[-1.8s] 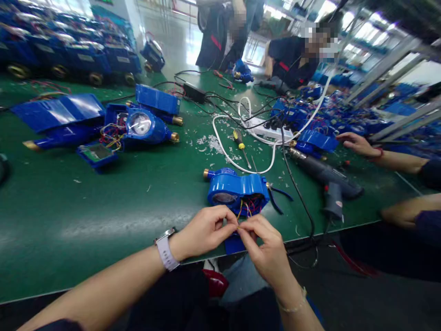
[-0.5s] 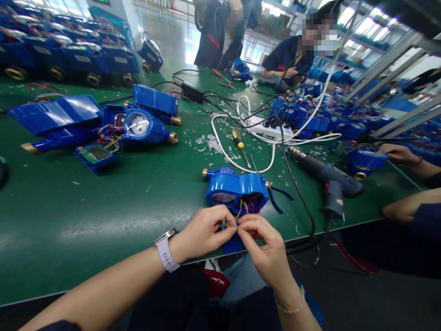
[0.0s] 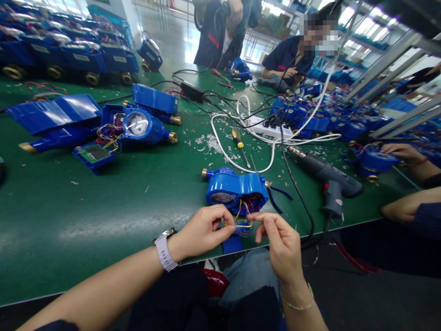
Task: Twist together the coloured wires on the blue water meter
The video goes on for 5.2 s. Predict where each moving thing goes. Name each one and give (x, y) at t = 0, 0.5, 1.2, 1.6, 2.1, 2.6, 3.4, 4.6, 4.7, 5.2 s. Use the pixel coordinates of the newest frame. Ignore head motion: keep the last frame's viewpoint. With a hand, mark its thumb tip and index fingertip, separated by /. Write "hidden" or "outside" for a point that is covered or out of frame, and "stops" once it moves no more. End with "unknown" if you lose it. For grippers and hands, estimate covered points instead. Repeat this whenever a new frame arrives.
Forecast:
right hand: (265, 217)/(254, 220) (243, 225)/(240, 231) (243, 227)/(240, 229) (242, 229)/(239, 232) (243, 226)/(243, 230) (241, 226)/(239, 230) (242, 226)/(238, 231) (246, 224)/(243, 225) (246, 224)/(243, 226) (243, 226)/(243, 232)

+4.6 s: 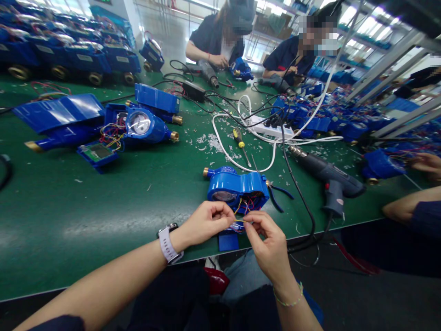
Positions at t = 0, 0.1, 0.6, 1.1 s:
right hand: (247, 222)/(243, 223) (246, 222)/(243, 224) (243, 225)/(243, 230) (288, 215)/(297, 204)

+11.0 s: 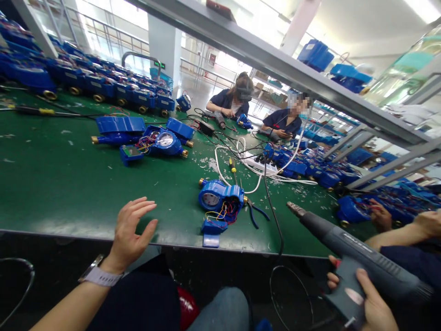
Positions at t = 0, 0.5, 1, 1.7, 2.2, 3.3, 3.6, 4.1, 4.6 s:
thin coloured wires: (222, 215) (222, 215) (222, 215) (213, 212) (211, 209) stops
dark grey heat gun: (362, 260) (313, 218) (306, 209) stops
left hand: (156, 219)/(155, 207) (159, 220)/(163, 210) (187, 214)/(192, 210) (210, 216)/(211, 218) (212, 216)/(212, 221) stops
right hand: (350, 274)/(338, 263) (306, 225)/(314, 222) unknown

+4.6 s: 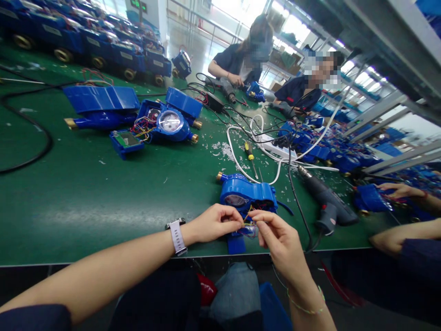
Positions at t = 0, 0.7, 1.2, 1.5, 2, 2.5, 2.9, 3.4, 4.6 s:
right hand: (257, 220)/(252, 220) (249, 226)/(246, 230) (249, 227)/(245, 232) (248, 227)/(245, 232) (245, 227)/(244, 232) (245, 227)/(244, 232) (246, 227)/(245, 230) (246, 226)/(244, 232) (248, 225)/(247, 229)

